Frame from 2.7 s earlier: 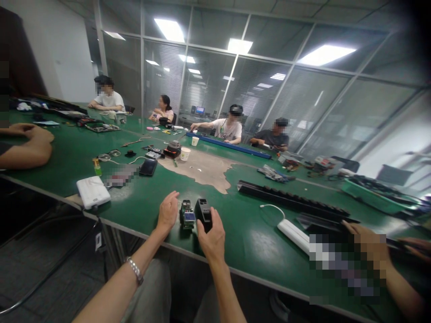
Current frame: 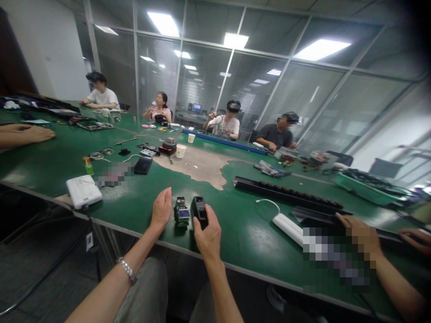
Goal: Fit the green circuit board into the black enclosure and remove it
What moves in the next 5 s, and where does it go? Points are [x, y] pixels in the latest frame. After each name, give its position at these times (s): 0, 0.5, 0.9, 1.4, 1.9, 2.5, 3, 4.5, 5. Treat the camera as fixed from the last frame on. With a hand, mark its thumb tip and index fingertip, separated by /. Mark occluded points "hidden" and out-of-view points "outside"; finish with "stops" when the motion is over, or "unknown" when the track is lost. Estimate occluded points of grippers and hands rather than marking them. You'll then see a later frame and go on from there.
black plastic enclosure: [199, 212] [198, 213] [188, 202] [179, 212] [179, 212] [191, 201] [199, 216] [180, 212] [206, 214]
left hand: [170, 191]/[173, 188] [171, 191]/[175, 189] [169, 191]/[174, 189] [169, 192]/[174, 190] [170, 191]/[176, 191] [168, 197]/[173, 190] [171, 200]/[176, 198] [168, 196]/[171, 192] [172, 201]/[175, 195]
right hand: [198, 218]/[206, 205] [198, 220]/[205, 206] [190, 208]/[196, 197] [179, 220]/[185, 206] [178, 218]/[185, 205] [189, 209]/[199, 197] [198, 223]/[207, 209] [177, 219]/[185, 204] [205, 220]/[214, 207]

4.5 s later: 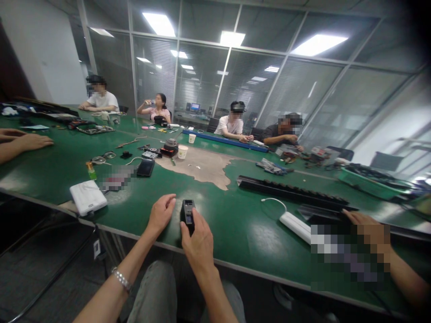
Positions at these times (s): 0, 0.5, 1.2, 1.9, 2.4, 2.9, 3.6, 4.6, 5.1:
black plastic enclosure: [188, 215] [215, 216] [213, 222] [185, 210] [185, 216] [193, 207] [214, 224] [194, 215] [191, 216]
left hand: [175, 199]/[177, 195] [179, 204]/[181, 198] [178, 205]/[180, 200] [172, 203]/[177, 195] [173, 204]/[178, 197] [174, 204]/[178, 197] [178, 205]/[179, 206] [177, 203]/[178, 203] [176, 203]/[178, 202]
right hand: [186, 222]/[193, 207] [215, 223]/[222, 209] [213, 230]/[220, 216] [184, 217]/[190, 203] [184, 225]/[193, 208] [194, 213]/[199, 201] [213, 232]/[224, 215] [193, 223]/[199, 208] [189, 226]/[194, 211]

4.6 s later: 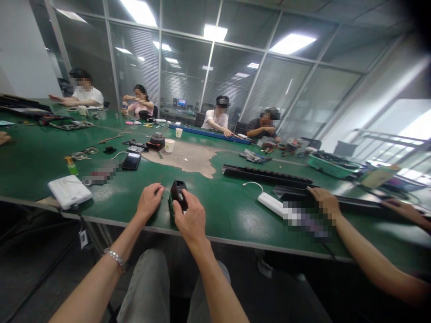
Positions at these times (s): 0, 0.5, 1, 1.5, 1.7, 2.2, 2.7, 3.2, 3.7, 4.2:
black plastic enclosure: [179, 195] [177, 197] [173, 202] [190, 191] [195, 200] [193, 202] [174, 198] [173, 203] [175, 203] [191, 190]
right hand: [179, 201]/[184, 189] [175, 206]/[180, 193] [171, 210]/[177, 194] [192, 195]/[196, 186] [196, 203]/[201, 192] [194, 208]/[199, 196] [176, 203]/[178, 189] [173, 212]/[180, 193] [175, 208]/[179, 194] [192, 196]/[196, 184]

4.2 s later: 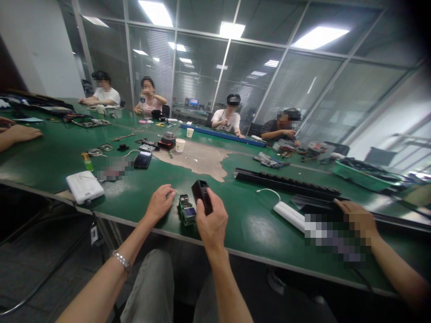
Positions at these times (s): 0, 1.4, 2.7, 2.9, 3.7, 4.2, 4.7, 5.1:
black plastic enclosure: [201, 196] [193, 198] [188, 196] [206, 197] [210, 206] [191, 196] [182, 206] [181, 206]
right hand: [203, 202]/[207, 189] [195, 201]/[198, 191] [190, 200]/[194, 188] [206, 200]/[211, 189] [209, 211]/[216, 198] [192, 200]/[196, 188] [181, 210]/[187, 196] [178, 211]/[185, 195]

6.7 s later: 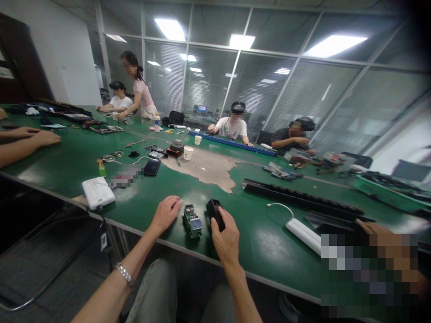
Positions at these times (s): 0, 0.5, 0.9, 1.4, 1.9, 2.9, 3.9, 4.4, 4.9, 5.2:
black plastic enclosure: [215, 214] [192, 214] [191, 221] [189, 217] [214, 211] [211, 207] [189, 220] [189, 219] [206, 205] [210, 214]
right hand: [216, 219]/[219, 207] [193, 220]/[194, 205] [191, 229]/[194, 210] [191, 221]/[191, 207] [215, 214]/[219, 203] [212, 212]/[216, 200] [190, 228]/[193, 211] [190, 225]/[192, 209] [208, 210]/[211, 198] [210, 216]/[215, 205]

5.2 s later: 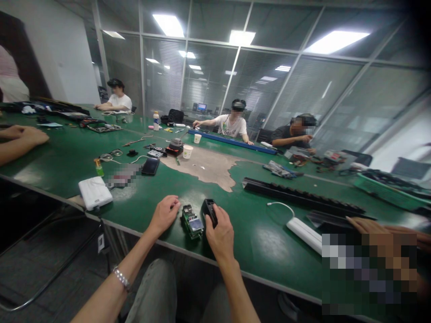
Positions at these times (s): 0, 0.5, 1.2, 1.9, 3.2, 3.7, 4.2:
black plastic enclosure: [209, 214] [209, 215] [189, 214] [187, 220] [209, 214] [210, 213] [192, 211]
left hand: [179, 203]/[180, 206] [179, 203]/[181, 206] [179, 203]/[180, 207] [178, 202]/[180, 206] [179, 203]/[181, 205] [179, 203]/[181, 205] [177, 201]/[180, 197]
right hand: [210, 216]/[215, 205] [209, 220]/[214, 206] [191, 220]/[192, 205] [187, 230]/[191, 211] [209, 215]/[214, 204] [212, 216]/[215, 205] [194, 216]/[195, 202]

